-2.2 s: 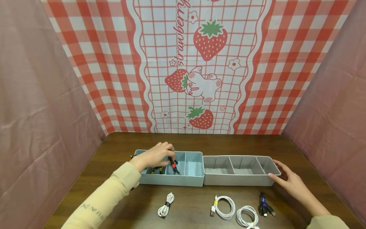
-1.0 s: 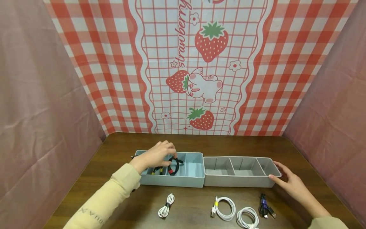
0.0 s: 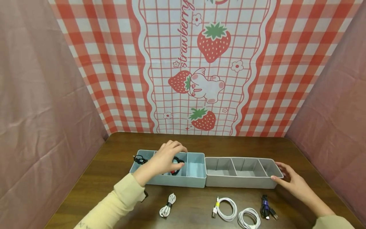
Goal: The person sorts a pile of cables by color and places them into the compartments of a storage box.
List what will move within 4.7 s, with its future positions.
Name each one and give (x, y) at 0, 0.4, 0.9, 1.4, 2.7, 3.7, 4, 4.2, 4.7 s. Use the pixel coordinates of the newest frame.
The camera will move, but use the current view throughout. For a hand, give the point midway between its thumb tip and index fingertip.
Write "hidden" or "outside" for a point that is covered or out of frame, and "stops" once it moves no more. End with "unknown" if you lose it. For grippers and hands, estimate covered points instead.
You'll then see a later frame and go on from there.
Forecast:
left hand: (190, 158) (194, 159) (204, 161) (214, 164) (244, 183) (262, 199) (267, 204) (268, 206) (270, 212)

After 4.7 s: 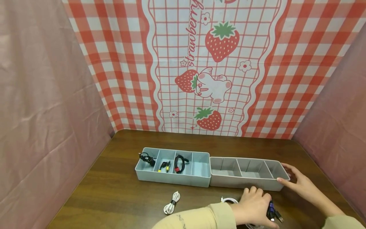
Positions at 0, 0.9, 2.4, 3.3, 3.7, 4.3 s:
black cable with purple tie: (273, 211) (276, 211) (269, 208) (264, 203) (262, 199) (258, 193)
left hand: (275, 215) (276, 215) (269, 210) (264, 205) (264, 202) (261, 195)

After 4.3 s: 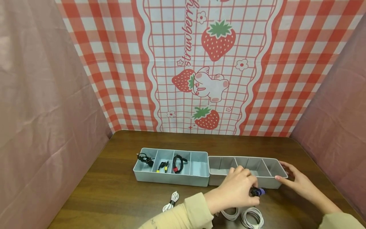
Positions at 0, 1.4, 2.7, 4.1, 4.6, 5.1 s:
black cable with purple tie: (256, 192) (235, 168) (209, 156) (199, 161) (198, 163) (198, 165)
left hand: (259, 194) (237, 169) (212, 156) (202, 160) (201, 163) (201, 164)

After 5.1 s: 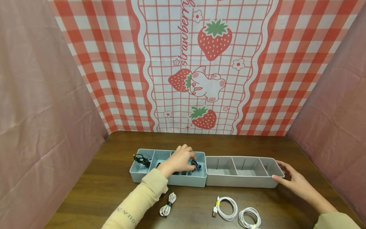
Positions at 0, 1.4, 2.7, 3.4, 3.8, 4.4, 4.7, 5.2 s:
black cable with purple tie: (196, 165) (200, 172) stops
left hand: (198, 164) (193, 156) (142, 149) (138, 160) (142, 162) (143, 164) (144, 163) (145, 157)

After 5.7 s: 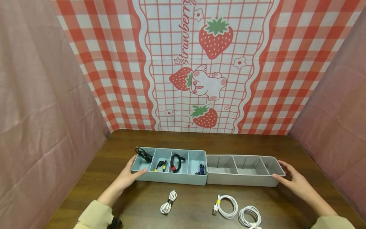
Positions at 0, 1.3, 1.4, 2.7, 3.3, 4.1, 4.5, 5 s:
coiled white cable with white tie: (250, 217) (250, 217) (250, 217) (250, 217) (250, 217) (251, 212) (253, 210) (254, 203)
right hand: (278, 167) (273, 176) (270, 179) (251, 206) (251, 212) (253, 205) (254, 202) (256, 196)

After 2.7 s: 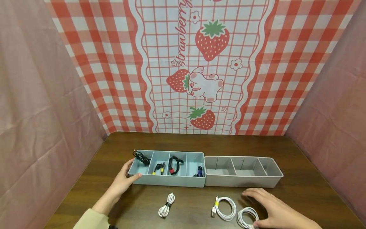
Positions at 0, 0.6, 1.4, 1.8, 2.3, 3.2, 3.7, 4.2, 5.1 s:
coiled white cable with white tie: (248, 218) (248, 218) (250, 213) (252, 211) (252, 204) (254, 190) (254, 181) (249, 172) (237, 161)
right hand: (249, 207) (250, 213) (251, 206) (252, 203) (254, 197) (256, 184) (257, 175) (253, 166) (242, 156)

